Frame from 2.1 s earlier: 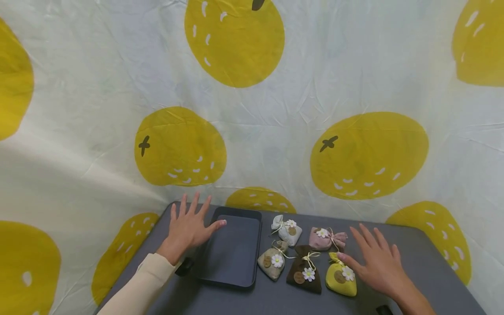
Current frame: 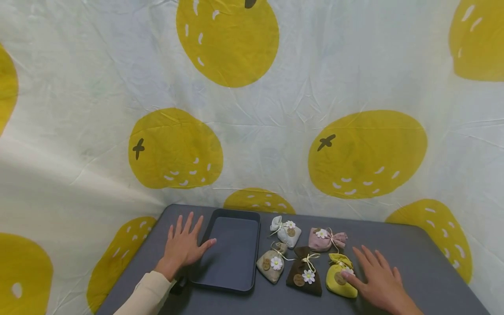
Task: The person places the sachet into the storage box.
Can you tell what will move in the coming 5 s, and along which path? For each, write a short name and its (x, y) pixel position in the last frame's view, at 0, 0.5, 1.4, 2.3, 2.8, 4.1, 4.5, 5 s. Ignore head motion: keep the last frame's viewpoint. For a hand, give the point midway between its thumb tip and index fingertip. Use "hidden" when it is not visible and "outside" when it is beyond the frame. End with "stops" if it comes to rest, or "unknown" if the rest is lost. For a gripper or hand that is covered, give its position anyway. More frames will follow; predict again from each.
yellow drawstring sachet: (342, 279) (342, 279) (342, 279) (343, 277) (341, 268) (310, 235) (299, 227) (288, 220)
left hand: (212, 229) (211, 235) (207, 242) stops
right hand: (353, 262) (352, 266) (347, 270) (349, 271) (349, 262) (316, 229) (308, 221) (296, 214)

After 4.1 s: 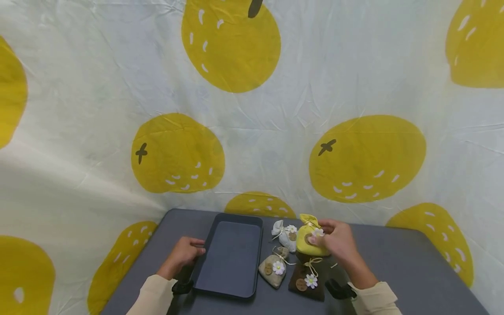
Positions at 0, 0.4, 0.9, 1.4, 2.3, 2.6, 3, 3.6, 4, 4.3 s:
yellow drawstring sachet: (312, 239) (301, 231) (290, 223) (276, 218) (255, 210) (252, 208) (248, 207) (241, 207) (237, 208) (235, 207)
right hand: (318, 233) (309, 225) (298, 218) (284, 212) (263, 200) (260, 201) (255, 199) (248, 201) (243, 202) (241, 201)

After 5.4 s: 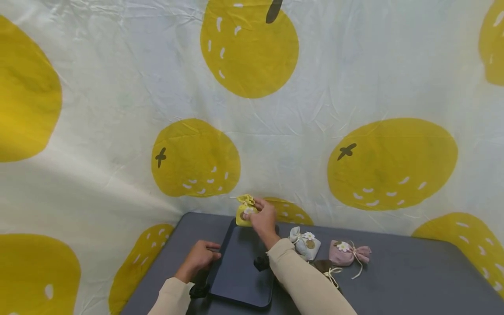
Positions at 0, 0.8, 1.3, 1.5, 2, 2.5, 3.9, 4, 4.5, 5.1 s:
yellow drawstring sachet: (246, 214) (244, 218) (243, 220) (243, 221) (246, 229) stops
pink drawstring sachet: (346, 253) (346, 253) (346, 253) (346, 253) (346, 253) (346, 253) (356, 255) (354, 256) (344, 245) (327, 238)
right hand: (253, 208) (250, 213) (249, 215) (249, 215) (258, 214) (307, 211) (353, 249) (353, 249) (344, 232) (322, 222)

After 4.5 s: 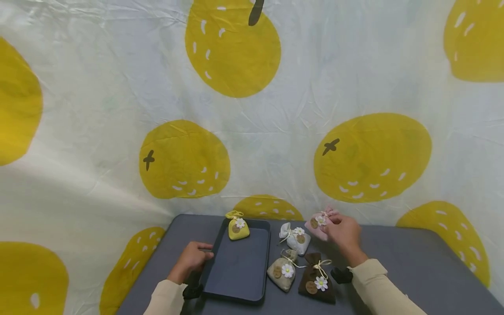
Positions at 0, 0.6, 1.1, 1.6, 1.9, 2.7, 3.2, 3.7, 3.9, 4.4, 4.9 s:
pink drawstring sachet: (319, 225) (298, 216) (281, 216) (268, 216) (264, 216) stops
right hand: (333, 225) (311, 216) (291, 216) (280, 215) (275, 215) (272, 214) stops

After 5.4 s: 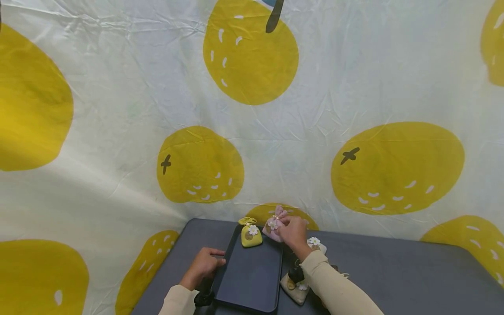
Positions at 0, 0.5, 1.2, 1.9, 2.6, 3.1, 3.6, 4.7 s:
pink drawstring sachet: (275, 226) (274, 228) (273, 229) (272, 236) stops
dark brown drawstring sachet: (323, 303) (323, 303) (323, 303) (323, 303) (323, 303) (330, 305) (332, 303) (324, 291)
right hand: (284, 226) (284, 228) (284, 228) (292, 233) (337, 257) (336, 288) (344, 296) (340, 284)

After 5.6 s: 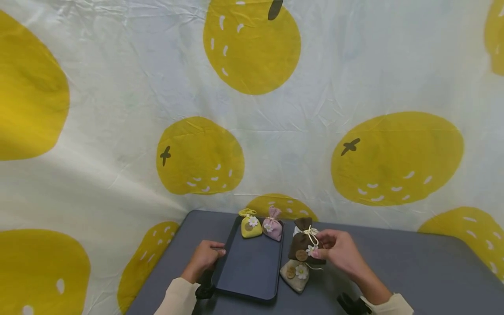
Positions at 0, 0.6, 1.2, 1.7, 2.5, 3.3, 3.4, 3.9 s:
dark brown drawstring sachet: (306, 244) (295, 233) (286, 226) (277, 224) (263, 222) (254, 220) stops
right hand: (318, 248) (305, 239) (297, 232) (287, 227) (275, 226) (264, 225) stops

